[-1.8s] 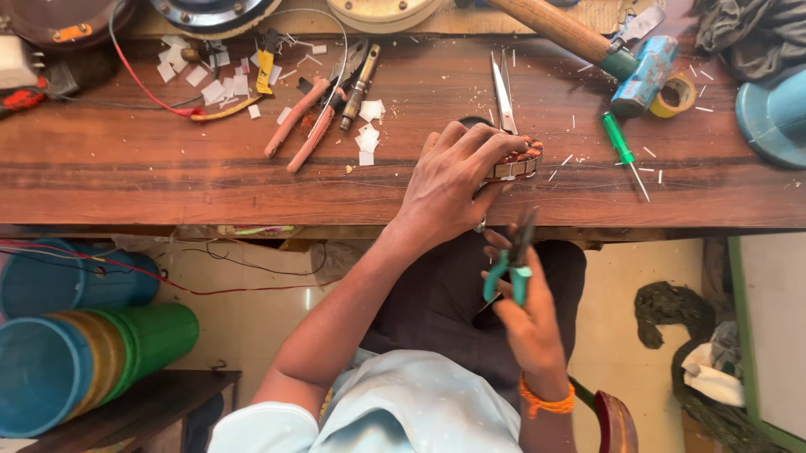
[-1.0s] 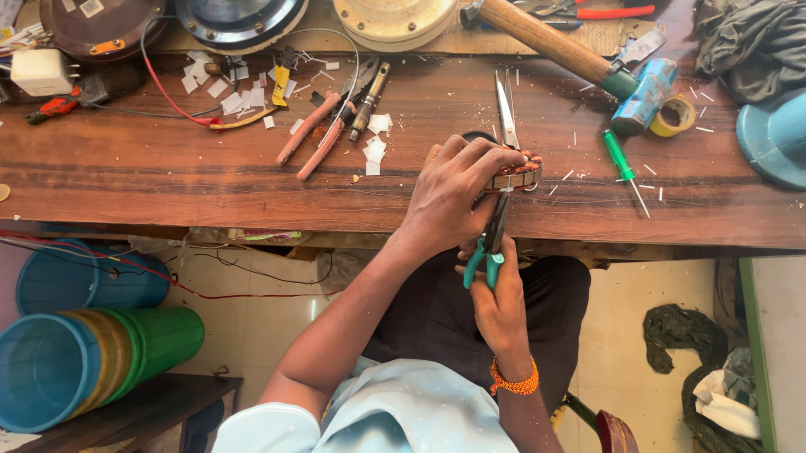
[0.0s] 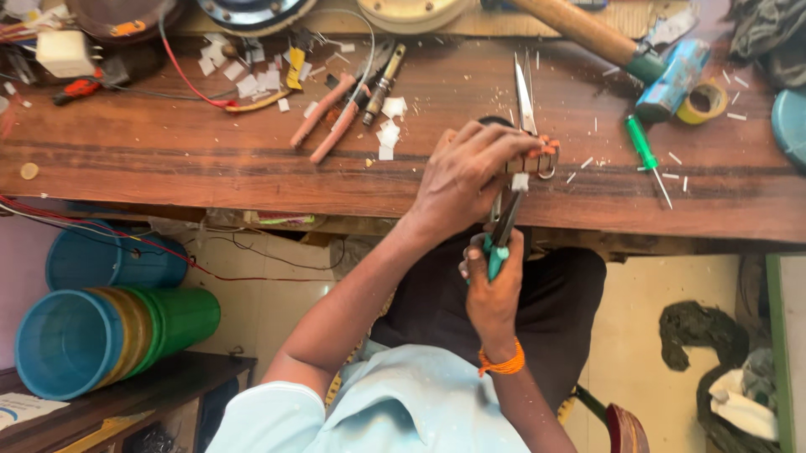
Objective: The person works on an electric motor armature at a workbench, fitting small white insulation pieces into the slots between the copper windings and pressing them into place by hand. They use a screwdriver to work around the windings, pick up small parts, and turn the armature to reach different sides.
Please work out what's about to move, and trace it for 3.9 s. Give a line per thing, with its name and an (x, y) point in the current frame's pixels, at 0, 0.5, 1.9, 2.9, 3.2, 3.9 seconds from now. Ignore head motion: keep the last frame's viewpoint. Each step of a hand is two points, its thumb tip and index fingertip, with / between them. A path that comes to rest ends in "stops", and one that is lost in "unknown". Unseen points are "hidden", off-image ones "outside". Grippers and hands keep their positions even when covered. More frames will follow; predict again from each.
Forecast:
copper-wound motor armature: (524, 157) (520, 141) (495, 141) stops
teal-handled needle-nose pliers: (500, 239) (599, 257) (607, 241) (596, 142) stops
steel scissors: (528, 118) (528, 118) (528, 118) (528, 118) (528, 118) (521, 101)
small white insulation piece: (519, 182) (665, 209) hidden (465, 208) (453, 196) (464, 213)
left hand: (508, 172)/(535, 138) (522, 160)/(545, 123) (394, 181)/(408, 177) (469, 209)/(472, 210) (460, 199)/(463, 199) (461, 220)/(464, 212)
right hand: (470, 249)/(484, 236) (559, 250)/(586, 233) (582, 240)/(620, 186) (663, 175)/(669, 166) (682, 182)/(675, 173) (547, 157)/(565, 145)

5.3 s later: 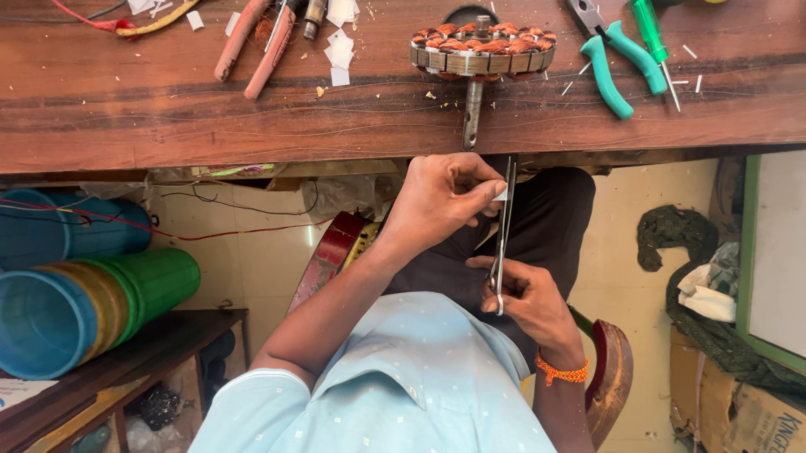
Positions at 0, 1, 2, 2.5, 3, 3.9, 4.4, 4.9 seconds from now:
steel scissors: (504, 233) (652, 216) (665, 178) (495, 228) (488, 232) outside stops
small white insulation piece: (500, 194) (509, 182) (524, 191) (494, 183) (484, 182) (488, 189) (502, 179) (535, 130)
left hand: (500, 183)/(498, 189) (497, 176)/(494, 175) (512, 191)/(519, 177) (494, 173)/(490, 176) (483, 170)/(478, 173) (477, 188)/(476, 181) (490, 185)/(494, 155) (493, 193)/(495, 178)
right hand: (477, 307)/(471, 266) (547, 231)/(558, 197) (529, 206)/(541, 178) (468, 305)/(456, 250) (478, 290)/(470, 273) (636, 76)/(632, 49) (504, 181)/(500, 150) (510, 193)/(513, 184)

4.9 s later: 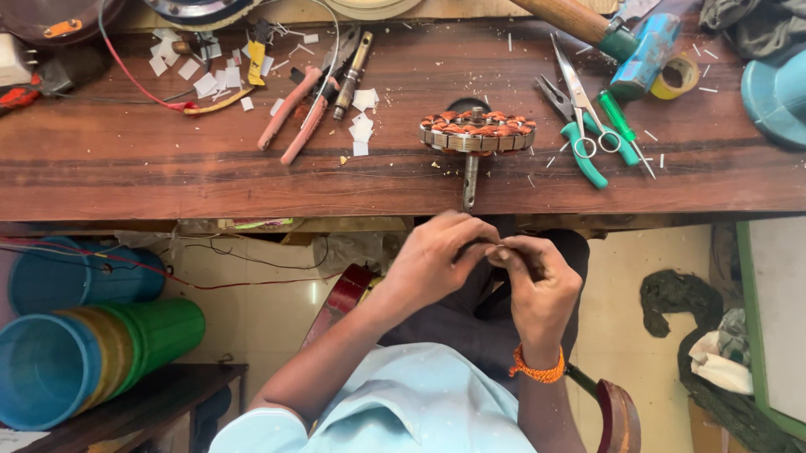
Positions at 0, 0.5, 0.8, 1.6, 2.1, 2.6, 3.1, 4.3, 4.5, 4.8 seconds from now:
copper-wound motor armature: (476, 133) (486, 135) (493, 118) (493, 115) (482, 118) (493, 120) (496, 119) (529, 131) (533, 131) (530, 141)
small white insulation piece: (525, 197) (556, 149) (527, 124) (518, 108) (505, 106) (506, 117) (511, 118) hidden hidden hidden
left hand: (491, 250)/(492, 236) (485, 154)/(525, 86) (497, 139)/(507, 21) (503, 123)/(513, 85) (501, 113)/(507, 41) (499, 124)/(501, 95) (501, 121)/(511, 96) (522, 122)/(519, 98) (530, 121)/(528, 98) (528, 130)/(526, 101)
right hand: (507, 251)/(509, 242) (558, 154)/(576, 137) (540, 121)/(545, 117) (529, 109)/(529, 97) (514, 108)/(513, 89) (518, 128)/(521, 113) (521, 128)/(521, 114) (551, 111)/(547, 101) (557, 105)/(553, 93) (561, 110)/(556, 100)

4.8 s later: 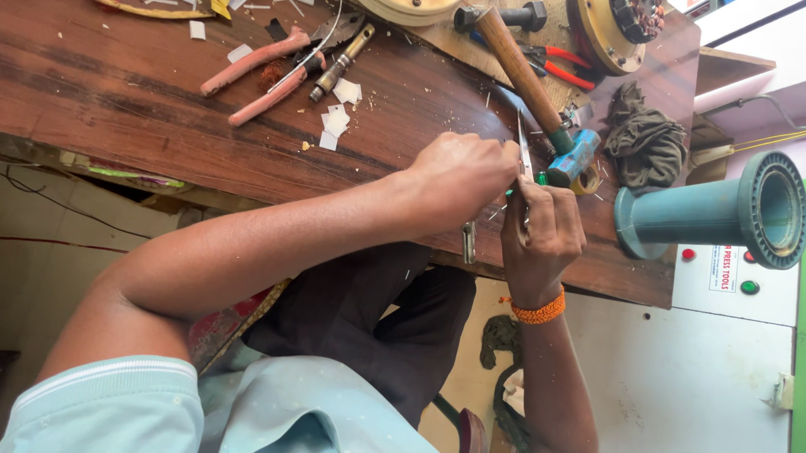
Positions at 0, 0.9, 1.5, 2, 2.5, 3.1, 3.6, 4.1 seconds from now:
copper-wound motor armature: (481, 199) (478, 168) (476, 171) (471, 166) (467, 170) (470, 168) (477, 164) (480, 172)
left hand: (485, 189)/(492, 165) (472, 169)/(473, 144) (467, 170)/(477, 147) (480, 179)/(479, 149) (474, 170)/(476, 155) (474, 173)/(473, 149) (484, 170)/(472, 151) (470, 177)/(482, 149)
right hand: (521, 186)/(525, 178) (508, 172)/(508, 157) (512, 172)/(519, 165) (502, 171)/(507, 163) (493, 180)/(503, 171) (488, 186)/(496, 173) (502, 171)/(506, 163) (513, 173)/(509, 158)

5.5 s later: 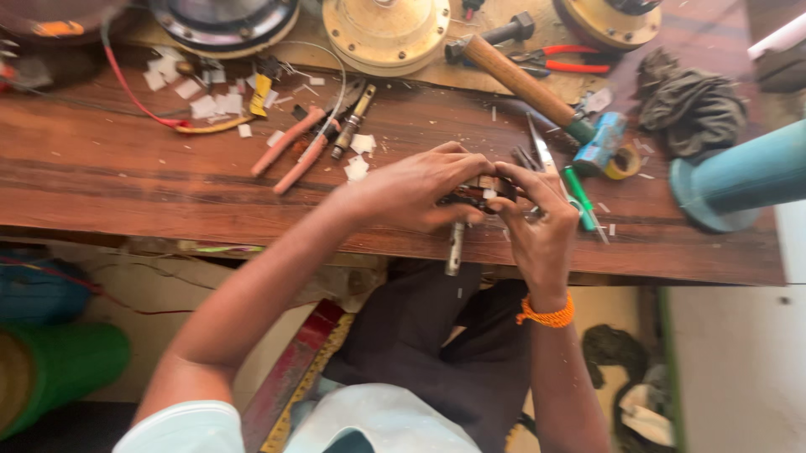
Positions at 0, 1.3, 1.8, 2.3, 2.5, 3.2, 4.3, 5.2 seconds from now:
copper-wound motor armature: (476, 191) (472, 203) (476, 209) (474, 219) (470, 219) (487, 198) (484, 195) (489, 185)
small white insulation piece: (489, 195) (482, 212) (486, 218) (483, 229) (481, 235) hidden hidden hidden
left hand: (478, 213)/(488, 170) (483, 214)/(466, 180) (487, 216)/(467, 190) (478, 233)/(475, 194) (478, 239)/(475, 201) (487, 209)/(479, 180) (485, 208)/(482, 173) (493, 193)/(484, 160)
right hand: (482, 196)/(501, 163) (483, 210)/(491, 179) (489, 210)/(492, 183) (482, 226)/(492, 194) (483, 233)/(494, 202) (505, 208)/(518, 184) (506, 218)/(546, 186) (533, 189)/(526, 173)

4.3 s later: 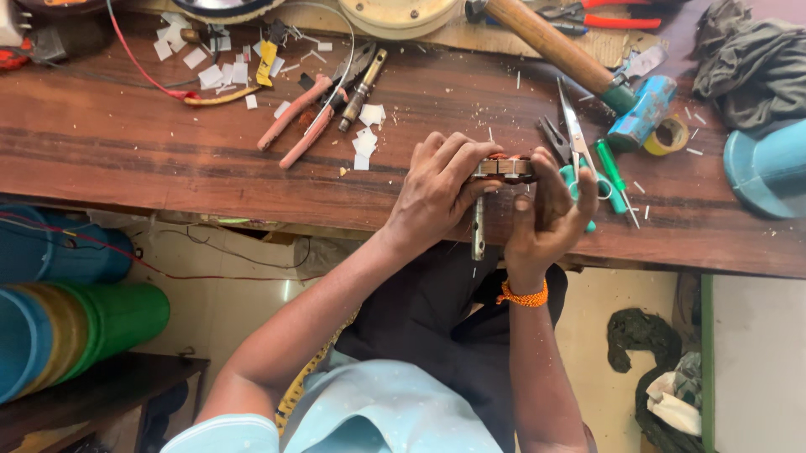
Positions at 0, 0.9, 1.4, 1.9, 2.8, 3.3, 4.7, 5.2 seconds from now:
copper-wound motor armature: (497, 170) (504, 159) (499, 178) (491, 192) (491, 204) (495, 196) stops
green screwdriver: (615, 176) (615, 176) (615, 176) (615, 176) (615, 176) (672, 170) (576, 247) (576, 232)
left hand: (499, 184)/(496, 146) (508, 168)/(500, 131) (506, 196)/(503, 157) (490, 213)/(509, 168) (474, 242)/(495, 198) (478, 223)/(502, 187) (492, 228)/(495, 186) (496, 229)/(511, 194)
right hand: (521, 196)/(568, 160) (553, 164)/(547, 146) (590, 203)/(580, 192) (590, 208)/(583, 196) (642, 173)/(632, 165) (662, 186)/(678, 155) (542, 236)/(565, 220) (528, 210)/(534, 205)

